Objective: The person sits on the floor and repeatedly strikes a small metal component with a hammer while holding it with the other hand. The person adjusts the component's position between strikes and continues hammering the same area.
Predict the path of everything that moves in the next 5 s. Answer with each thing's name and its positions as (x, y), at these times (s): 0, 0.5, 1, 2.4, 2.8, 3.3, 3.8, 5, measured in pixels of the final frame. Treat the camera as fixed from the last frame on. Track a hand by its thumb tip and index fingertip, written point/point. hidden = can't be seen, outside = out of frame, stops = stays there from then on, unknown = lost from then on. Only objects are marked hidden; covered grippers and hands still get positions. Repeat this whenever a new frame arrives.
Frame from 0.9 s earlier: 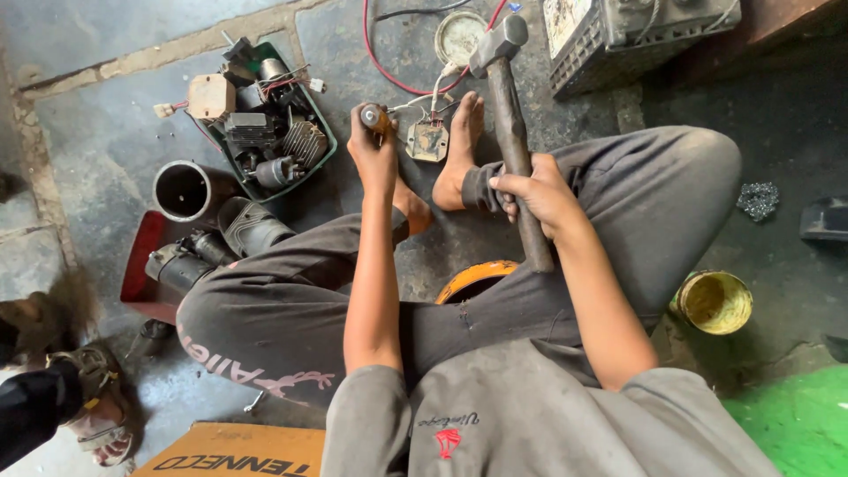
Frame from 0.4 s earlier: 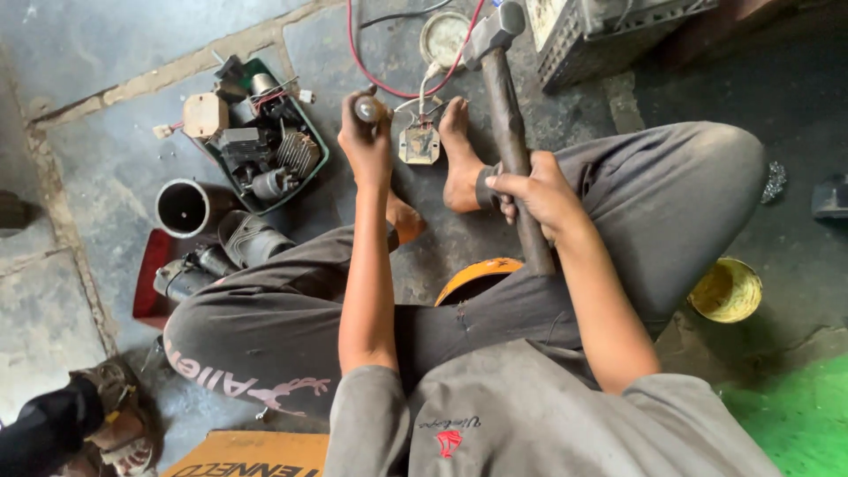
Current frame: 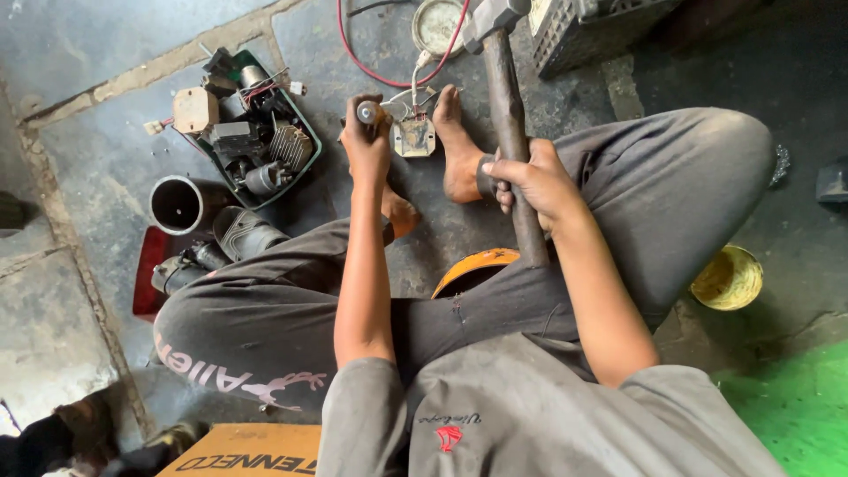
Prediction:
hammer with dark wooden handle: (507, 109) (495, 106) (479, 118) (415, 133) (431, 127) (434, 117) (441, 139) (488, 147)
orange-handled screwdriver: (370, 118) (383, 119) (369, 123) (385, 126) (371, 117) (383, 118) (376, 122) (350, 124)
left hand: (388, 117)/(375, 98) (399, 124)/(384, 107) (382, 126)/(360, 109) (401, 126)/(386, 115) (387, 120)/(372, 108) (393, 125)/(377, 106) (391, 126)/(373, 108) (367, 124)/(349, 110)
right hand: (487, 165)/(498, 163) (479, 164)/(490, 164) (468, 173)/(479, 172) (457, 191)/(464, 178) (459, 198)/(466, 185) (460, 194)/(470, 185) (468, 206)/(472, 194) (480, 218)/(497, 209)

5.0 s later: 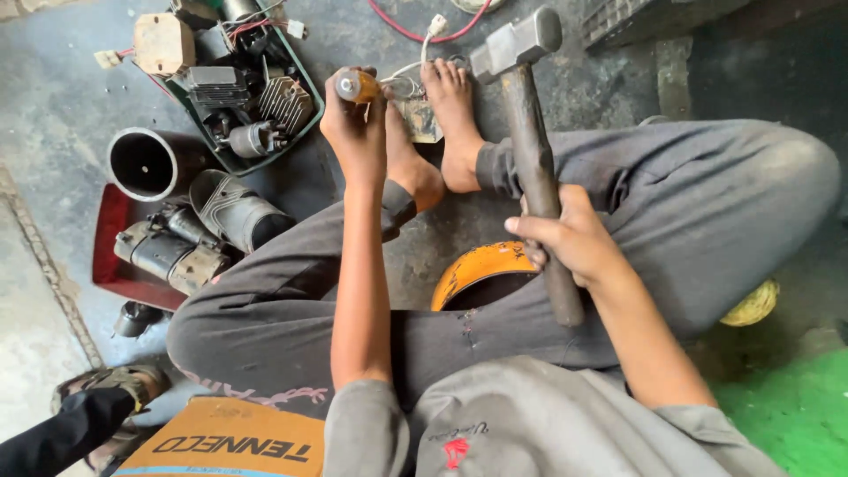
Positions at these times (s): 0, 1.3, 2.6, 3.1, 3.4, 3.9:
hammer with dark wooden handle: (530, 143) (502, 159) (495, 167) (496, 156) (492, 121) (473, 120)
orange-handled screwdriver: (362, 89) (378, 94) (386, 92) (396, 91) (415, 73) (390, 67)
left hand: (381, 90)/(362, 71) (395, 94)/(377, 75) (400, 96)/(380, 73) (409, 89)/(394, 70) (421, 84)/(403, 70) (405, 73)/(386, 63)
right hand: (510, 224)/(529, 215) (491, 221)/(504, 217) (486, 223)/(500, 217) (488, 218)/(500, 211) (476, 204)/(492, 191) (480, 191)/(489, 181)

